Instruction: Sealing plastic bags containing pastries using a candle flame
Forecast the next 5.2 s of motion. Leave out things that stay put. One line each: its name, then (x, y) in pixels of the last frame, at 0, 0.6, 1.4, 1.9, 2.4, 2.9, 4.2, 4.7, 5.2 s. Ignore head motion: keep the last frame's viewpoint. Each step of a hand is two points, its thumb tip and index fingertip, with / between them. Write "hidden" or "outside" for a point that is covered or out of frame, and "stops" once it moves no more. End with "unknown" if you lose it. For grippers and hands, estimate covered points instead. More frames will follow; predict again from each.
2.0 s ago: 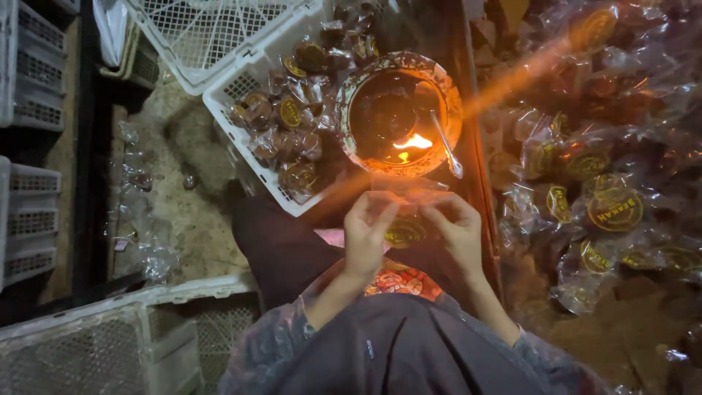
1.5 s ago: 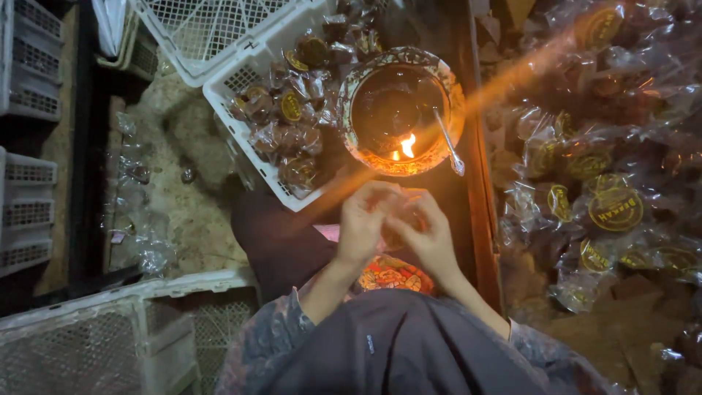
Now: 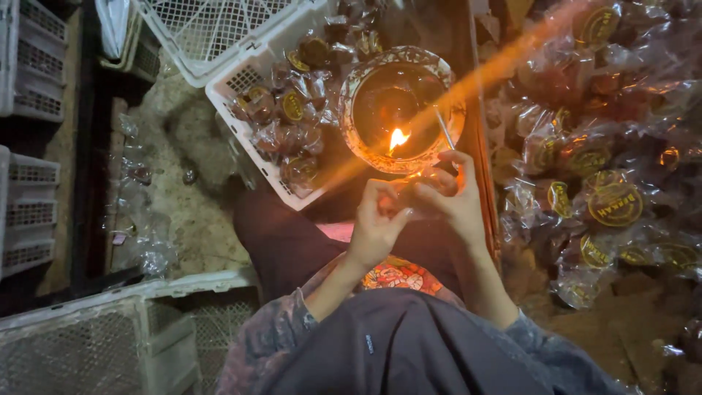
pastry in clear bag with yellow label: (536, 151) (506, 163) (471, 177) (415, 200) (414, 208) (405, 208) (399, 189) hidden hidden
pastry in clear bag with yellow label: (586, 158) (586, 158) (586, 158) (586, 158) (586, 158) (586, 158) (586, 158) (556, 152) (439, 215)
left hand: (412, 212)/(398, 197) (286, 119)/(267, 104) (437, 216)/(426, 175) (412, 187)/(402, 190) (418, 198)/(412, 196) (409, 191)/(405, 188) (395, 200)/(373, 184) (288, 152)/(293, 145) (430, 213)/(426, 174)
right hand: (418, 188)/(445, 158) (514, 138)/(524, 119) (477, 192)/(489, 165) (416, 216)/(445, 175) (423, 200)/(419, 202) (393, 213)/(400, 208) (442, 169)/(443, 166) (547, 173)/(574, 144) (448, 190)/(441, 210)

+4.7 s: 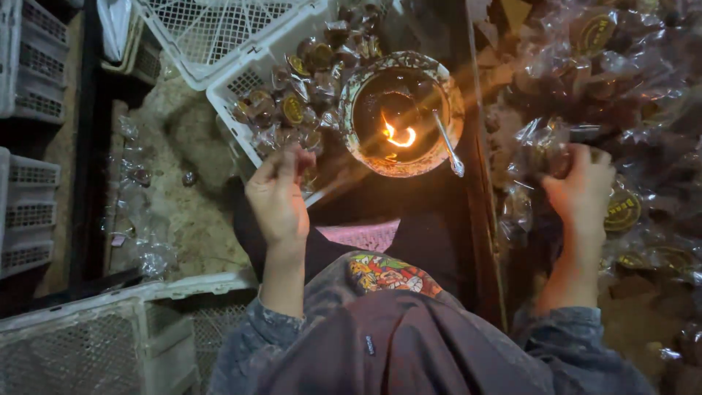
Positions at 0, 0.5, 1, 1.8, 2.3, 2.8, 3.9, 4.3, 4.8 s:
pastry in clear bag with yellow label: (555, 157) (440, 220) (403, 218) (401, 211) (405, 185) (408, 202) hidden hidden hidden
pastry in clear bag with yellow label: hidden (544, 153) (544, 153) (544, 153) (544, 153) (544, 153) (448, 203) (409, 214) (396, 216)
left hand: (291, 156)/(295, 150) (431, 217)/(427, 178) (418, 197)/(390, 163) (408, 193)/(405, 192) (372, 182)/(368, 181) (424, 221)/(395, 187) (431, 224)/(402, 165) (413, 202)/(402, 213) (398, 185)/(398, 190)
right hand: (546, 177)/(572, 149) (449, 194)/(442, 214) (405, 234)/(409, 204) (390, 219)/(395, 209) (413, 161)/(423, 161) (417, 185)/(441, 175) (464, 176)/(462, 171) (425, 207)/(428, 194) (390, 223)/(396, 210)

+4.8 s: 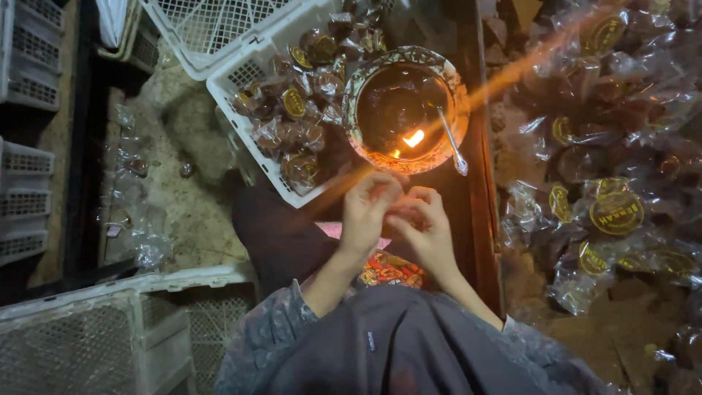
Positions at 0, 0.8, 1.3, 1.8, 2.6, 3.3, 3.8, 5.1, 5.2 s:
pastry in clear bag with yellow label: (397, 214) (408, 201) (393, 111) hidden hidden hidden hidden hidden hidden
pastry in clear bag with yellow label: (557, 204) (557, 204) (557, 204) (507, 206) (434, 208) (415, 213) (400, 215) (417, 214) (413, 215)
left hand: (399, 183)/(399, 187) (397, 193)/(394, 191) (401, 139)/(354, 92) (320, 147)/(318, 157) (427, 196)/(419, 178) (413, 203)/(411, 202) (399, 183)/(395, 190) (409, 194)/(404, 189) (397, 186)/(401, 194)
right hand: (390, 220)/(397, 208) (417, 178)/(439, 171) (495, 165)/(496, 158) (511, 199)/(532, 176) (460, 207)/(463, 187) (436, 214)/(429, 213) (420, 192)/(418, 177) (446, 197)/(458, 191) (444, 194)/(449, 189)

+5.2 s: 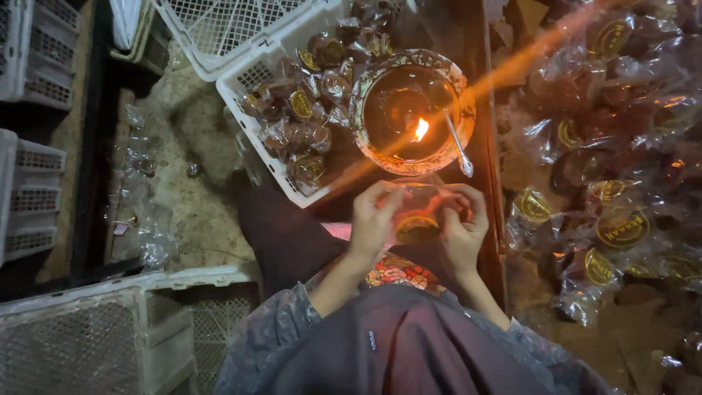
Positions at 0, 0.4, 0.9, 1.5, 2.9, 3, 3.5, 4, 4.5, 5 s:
pastry in clear bag with yellow label: (418, 215) (418, 212) (405, 221) (415, 186) hidden hidden hidden hidden hidden hidden
pastry in clear bag with yellow label: (532, 206) (532, 206) (532, 206) (532, 206) (533, 206) (563, 198) (410, 206) (412, 211) (404, 224) (411, 196)
left hand: (402, 186)/(406, 194) (403, 190)/(400, 206) (409, 203)/(404, 206) (364, 179)/(361, 178) (302, 161)/(287, 146) (326, 168)/(313, 151) (413, 193)/(406, 190) (408, 194)/(409, 204) (367, 175)/(354, 193) (406, 188)/(404, 191)
right hand: (450, 195)/(455, 190) (438, 200)/(465, 196) (402, 214)/(399, 214) (423, 166)/(429, 179) (524, 213)/(552, 191) (544, 190)/(589, 188) (421, 204)/(428, 190) (424, 204)/(426, 196) (403, 213)/(405, 214) (415, 169)/(426, 185)

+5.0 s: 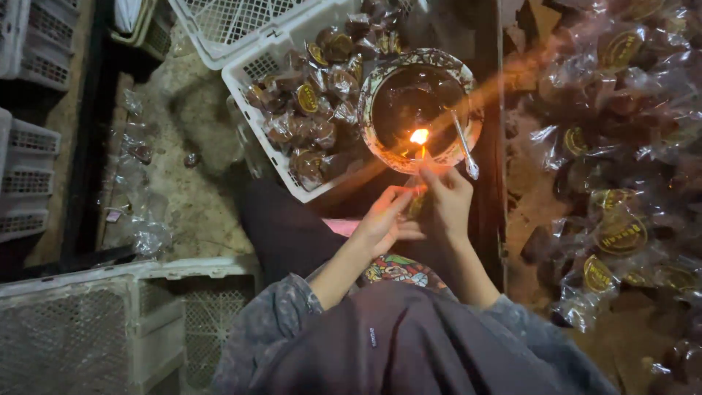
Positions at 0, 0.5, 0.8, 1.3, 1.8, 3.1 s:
pastry in clear bag with yellow label: (418, 195) (413, 201) (359, 65) hidden hidden hidden
pastry in clear bag with yellow label: (582, 177) (582, 177) (582, 177) (582, 177) hidden (433, 205)
left hand: (412, 187)/(409, 190) (417, 220)/(402, 195) (378, 155)/(300, 82) (297, 144)/(275, 114) (311, 157)/(304, 135) (436, 206)/(428, 193)
right hand: (421, 169)/(432, 186) (431, 176)/(452, 169) (520, 169)/(531, 158) (551, 190)/(587, 170) (547, 179)/(585, 164) (442, 203)/(449, 204)

